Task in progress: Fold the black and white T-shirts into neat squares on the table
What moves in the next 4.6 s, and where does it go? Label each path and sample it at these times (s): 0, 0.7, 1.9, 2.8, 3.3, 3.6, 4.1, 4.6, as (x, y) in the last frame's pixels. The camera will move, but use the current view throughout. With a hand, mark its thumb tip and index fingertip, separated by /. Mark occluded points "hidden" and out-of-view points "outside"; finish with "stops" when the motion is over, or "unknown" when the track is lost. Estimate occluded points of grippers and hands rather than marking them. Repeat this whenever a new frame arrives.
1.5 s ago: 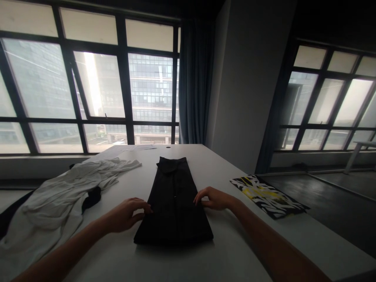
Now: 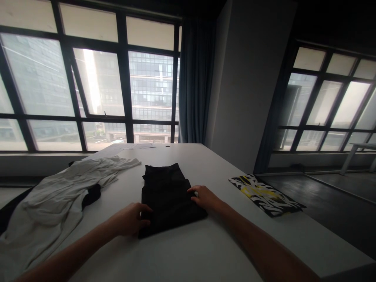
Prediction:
black T-shirt: (167, 197) (166, 197) (165, 199) (161, 204) (161, 203) (158, 201) (160, 204) (159, 194)
left hand: (149, 222)/(151, 212) (153, 206)/(153, 192) (142, 193)/(142, 196) (141, 202)/(144, 193) (135, 209)/(141, 199) (162, 215)/(166, 201) (155, 210)/(154, 195) (141, 194)/(140, 186)
right hand: (192, 199)/(186, 192) (179, 200)/(181, 188) (189, 185)/(188, 187) (180, 204)/(180, 191) (184, 203)/(182, 192) (171, 204)/(171, 191) (168, 210)/(168, 194) (172, 208)/(164, 199)

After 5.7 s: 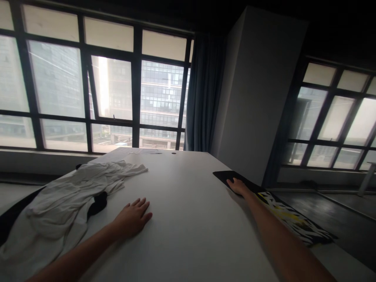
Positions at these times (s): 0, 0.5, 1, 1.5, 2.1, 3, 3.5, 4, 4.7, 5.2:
white T-shirt: (109, 172) (101, 177) (91, 179) (173, 205) (188, 214) (180, 209) (195, 206) (183, 231) (189, 210) (175, 216)
left hand: (151, 211)/(151, 203) (104, 189)/(98, 188) (89, 181)/(78, 184) (172, 230)/(176, 221) (172, 228)/(173, 225) (124, 168)/(124, 171) (156, 218)/(165, 213) (177, 238)/(179, 225) (169, 236)/(171, 228) unknown
right hand: (229, 179)/(234, 178) (208, 197)/(207, 195) (208, 198)/(208, 194) (203, 202)/(199, 187) (204, 196)/(201, 196) (213, 196)/(211, 195) (215, 204)/(210, 201) (186, 219)/(176, 212) (207, 201)/(207, 198) (227, 218)/(231, 211)

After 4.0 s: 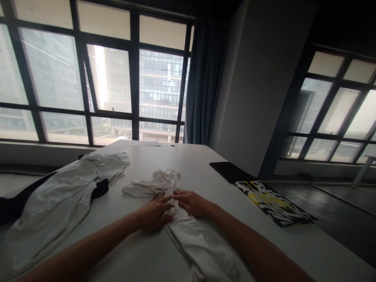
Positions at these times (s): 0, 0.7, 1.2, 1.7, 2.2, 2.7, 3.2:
white T-shirt: (176, 211) (183, 194) (170, 201) (175, 198) (176, 196) (167, 186) (168, 182)
left hand: (171, 217)/(174, 208) (164, 216)/(166, 210) unknown
right hand: (180, 202)/(171, 197) (200, 188)/(201, 186) (218, 202)/(223, 197) (213, 175)/(215, 176) (214, 162)/(219, 164) (196, 150)/(199, 148) (195, 178)/(197, 174)

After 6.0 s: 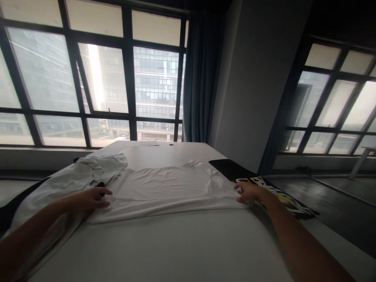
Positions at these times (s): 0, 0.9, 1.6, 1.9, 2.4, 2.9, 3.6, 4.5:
white T-shirt: (170, 190) (160, 187) (169, 190) (169, 198) (162, 202) (163, 198) (165, 202) (166, 202)
left hand: (110, 201)/(111, 194) (116, 182)/(117, 178) (121, 208)/(124, 194) (124, 193)/(122, 195) (129, 178)/(133, 174) (127, 170)/(126, 171) (112, 190)/(115, 193) (107, 210)/(113, 198)
right hand: (235, 198)/(232, 189) (203, 173)/(202, 166) (216, 197)/(218, 186) (216, 190)/(224, 190) (198, 170)/(196, 167) (202, 156)/(205, 161) (211, 195)/(223, 196) (219, 196)/(217, 187)

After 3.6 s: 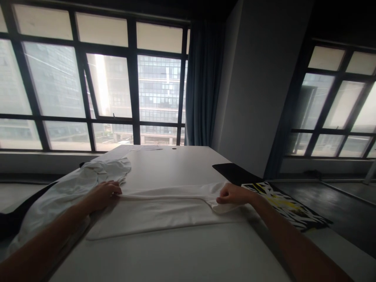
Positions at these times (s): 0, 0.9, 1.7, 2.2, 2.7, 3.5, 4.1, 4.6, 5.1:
white T-shirt: (169, 209) (170, 209) (173, 197) (171, 197) (172, 196) (170, 204) (160, 200) (161, 199) (178, 195)
left hand: (116, 196)/(119, 198) (110, 216)/(116, 204) (113, 205)/(111, 202) (113, 206)/(111, 203) (108, 198)/(104, 200) (134, 207)/(134, 195) (136, 211)/(130, 197) (139, 206)/(140, 204) (158, 230)/(165, 222)
right hand: (216, 202)/(228, 204) (224, 203)/(221, 193) (237, 196)/(238, 195) (235, 191)/(238, 191) (241, 191)/(240, 191) (208, 196)/(210, 188) (188, 177)/(193, 172) (173, 172)/(179, 168) (183, 178)/(185, 180)

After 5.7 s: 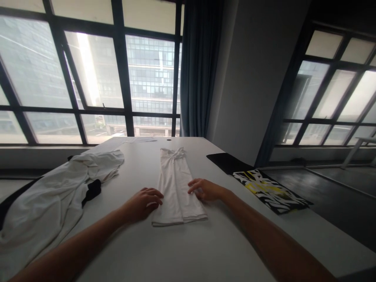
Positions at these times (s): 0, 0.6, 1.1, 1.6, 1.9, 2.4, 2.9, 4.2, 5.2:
white T-shirt: (177, 188) (176, 181) (177, 181) (177, 181) (177, 179) (172, 192) (173, 191) (171, 191) (166, 180)
left hand: (157, 203)/(163, 206) (161, 178)/(160, 183) (161, 190)/(163, 176) (161, 185)/(163, 174) (171, 197)/(172, 186) (159, 186)/(155, 181) (159, 178)/(158, 171) (155, 199)/(159, 200) (154, 183)/(149, 181)
right hand: (197, 195)/(189, 194) (192, 180)/(192, 180) (196, 190)/(194, 188) (198, 193)/(196, 185) (189, 188)/(187, 179) (184, 186)/(186, 181) (188, 177)/(187, 173) (191, 191)/(185, 192) (181, 179)/(182, 175)

